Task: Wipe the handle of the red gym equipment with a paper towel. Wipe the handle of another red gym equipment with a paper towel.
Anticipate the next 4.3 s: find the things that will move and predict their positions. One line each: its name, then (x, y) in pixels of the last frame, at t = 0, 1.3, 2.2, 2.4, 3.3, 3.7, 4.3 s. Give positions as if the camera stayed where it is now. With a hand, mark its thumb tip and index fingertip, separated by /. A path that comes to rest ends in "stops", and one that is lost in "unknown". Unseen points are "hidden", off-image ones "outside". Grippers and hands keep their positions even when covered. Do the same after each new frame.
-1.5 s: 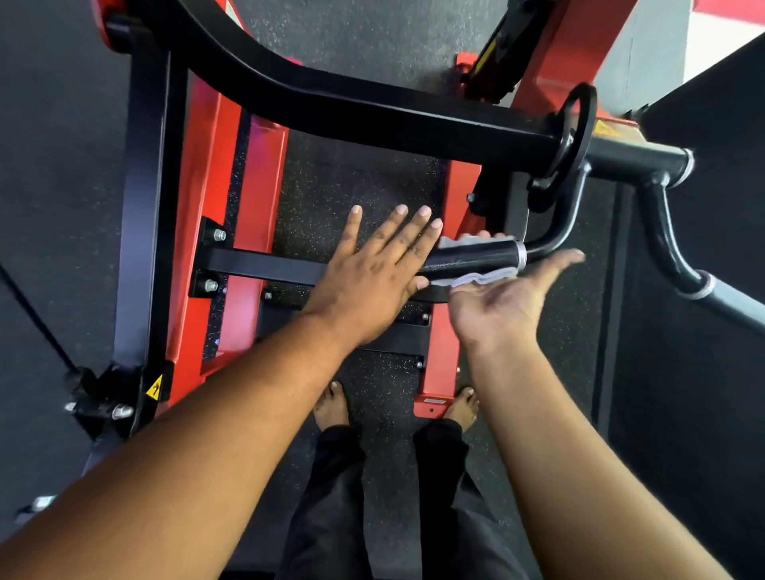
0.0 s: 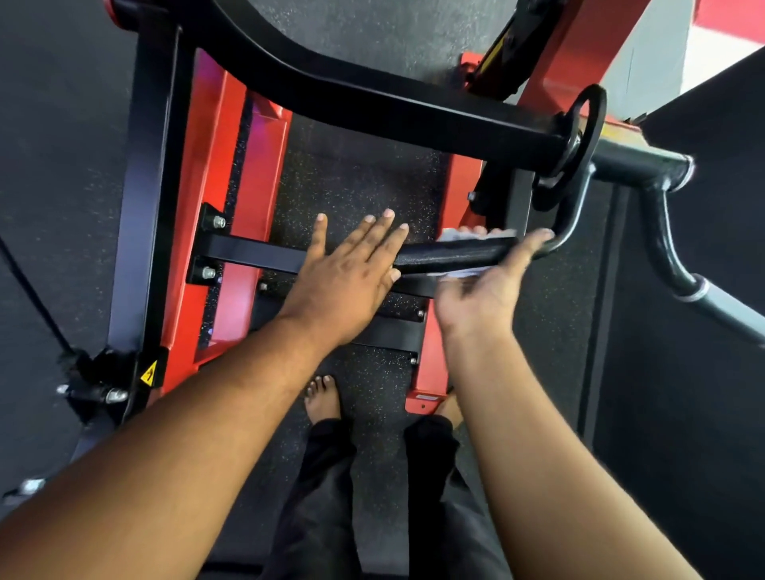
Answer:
white paper towel: (476, 251) (497, 246) (495, 250) (477, 271) (332, 445) outside hidden
left hand: (391, 269)/(396, 223) (391, 267)/(392, 220) (366, 276)/(371, 226) (359, 279)/(356, 234) (295, 573)/(235, 453) outside unknown
right hand: (540, 215)/(488, 223) (474, 261)/(497, 236) (444, 299)/(480, 239) (381, 266)/(377, 245) (347, 447)/(345, 425) outside unknown

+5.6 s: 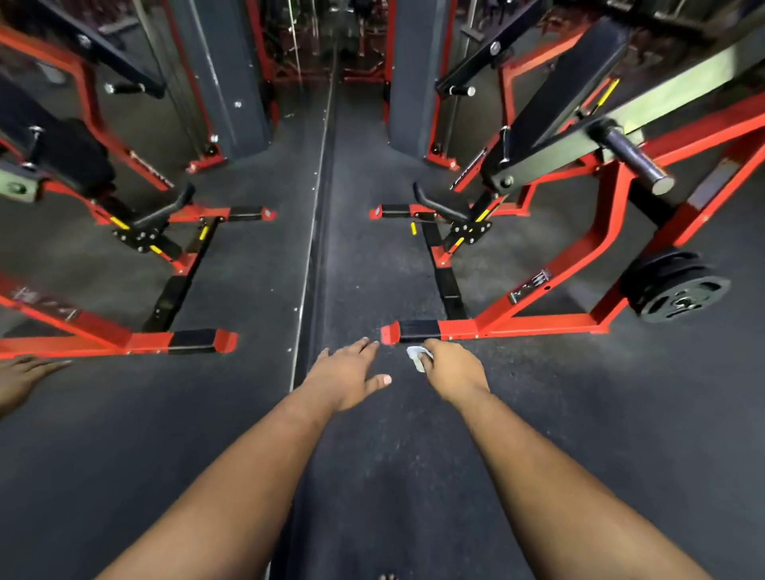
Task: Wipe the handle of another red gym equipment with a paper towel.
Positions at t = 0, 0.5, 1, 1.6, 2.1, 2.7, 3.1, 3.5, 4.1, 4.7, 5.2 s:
white paper towel: (418, 356) (446, 231) (475, 172) (475, 144) (505, 129) (510, 152) (508, 151) (508, 150) (508, 149) (508, 159) (507, 156)
left hand: (389, 375)/(375, 336) (408, 237)/(407, 216) (443, 174)/(447, 159) (450, 141)/(459, 132) (473, 130)/(488, 125) (502, 141)/(519, 142) stops
right hand: (421, 351)/(427, 360) (450, 228)/(454, 237) (479, 171)/(479, 177) (478, 141)/(478, 144) (503, 131)/(506, 127) (495, 145)/(510, 161) (504, 143)/(511, 154) (500, 162)/(518, 157) (496, 153)/(519, 144) (503, 160)/(517, 158) (502, 157)/(516, 156)

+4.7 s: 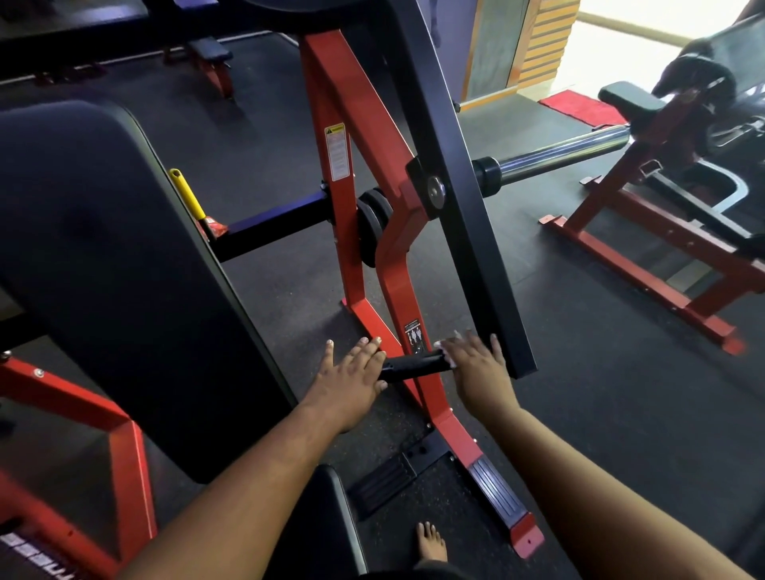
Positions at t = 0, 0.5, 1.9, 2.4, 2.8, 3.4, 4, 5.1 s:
white paper towel: (446, 353) (434, 357) (402, 359) (421, 361) (401, 367) (422, 356) (398, 384) (436, 373)
left hand: (382, 379)/(380, 346) (384, 379)/(380, 346) (384, 379)/(380, 346) (360, 387)/(367, 348) (359, 386)/(362, 344) (377, 382)/(380, 342) stops
right hand: (463, 359)/(444, 335) (442, 366)/(435, 338) (418, 378)/(402, 347) (432, 372)/(422, 341) (416, 394)/(403, 357) (418, 385)/(423, 349) (396, 409)/(396, 375) (452, 331)/(435, 342)

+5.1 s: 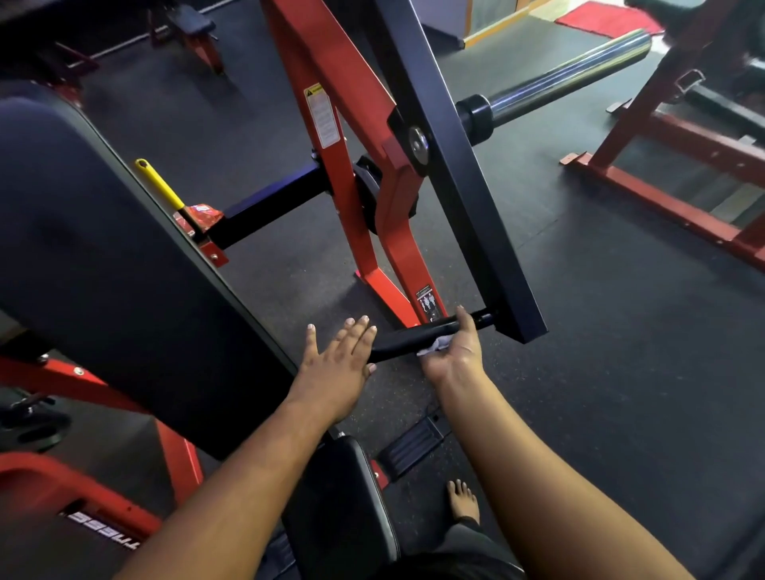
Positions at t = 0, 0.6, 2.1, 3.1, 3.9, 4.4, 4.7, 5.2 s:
white paper towel: (436, 346) (396, 361) (391, 370) (434, 325) (422, 329) (414, 332) (369, 363) (400, 358)
left hand: (372, 360)/(370, 321) (374, 361)/(370, 321) (352, 371)/(350, 328) (367, 362)/(359, 323) (366, 363)/(356, 323) (350, 381)/(343, 333) (349, 376)/(342, 328) (367, 364)/(364, 321)
right hand: (450, 300)/(434, 312) (423, 311)/(392, 331) (419, 400)/(393, 365) (439, 336)/(435, 308) (441, 316)/(434, 312) (425, 334)/(419, 305) (377, 375)/(362, 344) (430, 311)/(401, 327)

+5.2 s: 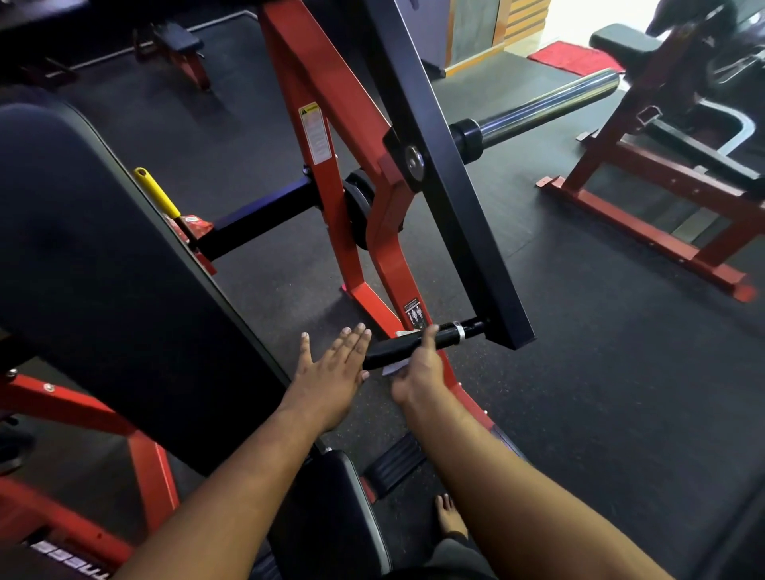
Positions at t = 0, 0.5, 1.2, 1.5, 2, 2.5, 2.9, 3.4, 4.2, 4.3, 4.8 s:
white paper towel: (397, 364) (379, 372) (390, 363) (390, 373) (423, 347) (430, 322) (408, 326) (336, 428) outside outside outside
left hand: (366, 369)/(363, 327) (363, 368)/(362, 326) (363, 369)/(360, 326) (363, 370)/(360, 327) (364, 370)/(361, 327) (363, 369)/(361, 328) (365, 371)/(357, 328) (345, 413)/(326, 364) outside outside outside
right hand: (426, 318)/(396, 334) (415, 323)/(374, 340) (423, 317)/(389, 333) (410, 323)/(379, 345) (436, 343)/(425, 337) (453, 342)/(431, 317) (424, 350)/(408, 322) (374, 380)/(356, 343) outside outside outside

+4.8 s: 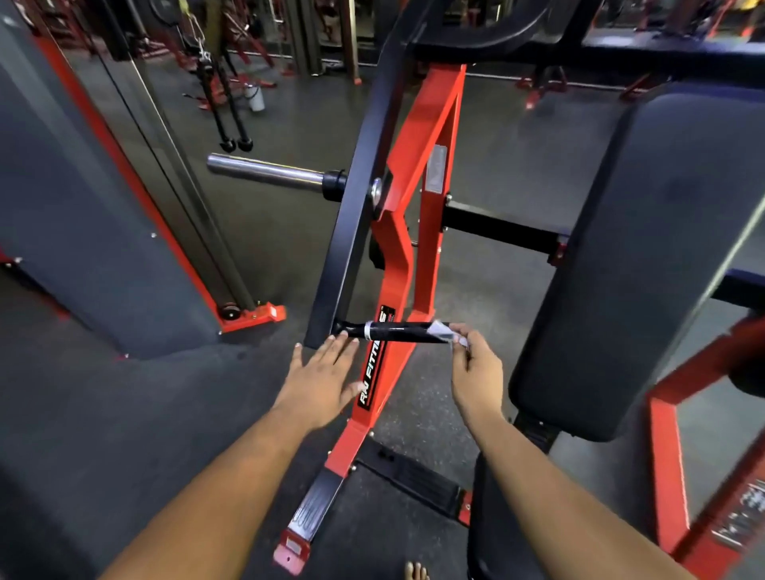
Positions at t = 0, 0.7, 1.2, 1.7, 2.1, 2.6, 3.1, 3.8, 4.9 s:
white paper towel: (446, 332) (445, 327) (432, 329) (417, 329) (437, 326) (431, 326) (427, 317) (383, 329) (391, 324)
left hand: (361, 378)/(353, 336) (343, 300)/(349, 261) (354, 284)/(367, 246) (359, 269)/(383, 234) stops
right hand: (459, 341)/(449, 334) (427, 349)/(427, 319) (414, 357)/(417, 320) (399, 354)/(403, 319) (423, 343)/(431, 317) (412, 348)/(419, 314) (417, 341)/(427, 307) (388, 342)/(398, 322) (390, 351)/(385, 318)

